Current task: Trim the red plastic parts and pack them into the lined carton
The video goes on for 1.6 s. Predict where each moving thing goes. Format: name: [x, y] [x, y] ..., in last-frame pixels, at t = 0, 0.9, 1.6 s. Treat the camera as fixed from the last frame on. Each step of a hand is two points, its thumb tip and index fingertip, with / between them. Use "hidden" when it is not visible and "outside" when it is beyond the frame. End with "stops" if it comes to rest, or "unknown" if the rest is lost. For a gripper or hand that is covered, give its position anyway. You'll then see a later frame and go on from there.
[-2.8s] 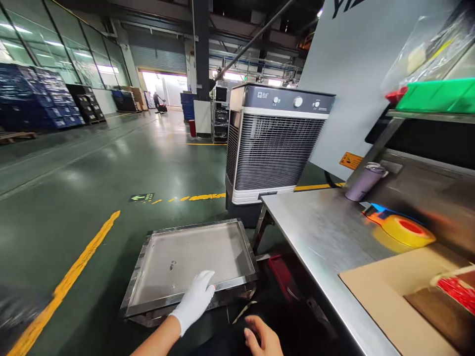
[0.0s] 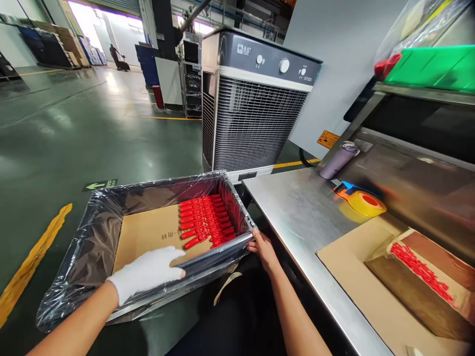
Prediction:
plastic-lined dark crate: [154, 242] [155, 232] [161, 224]
left hand: [179, 266]/[184, 255] [190, 239]/[198, 222] [189, 204]/[183, 197]

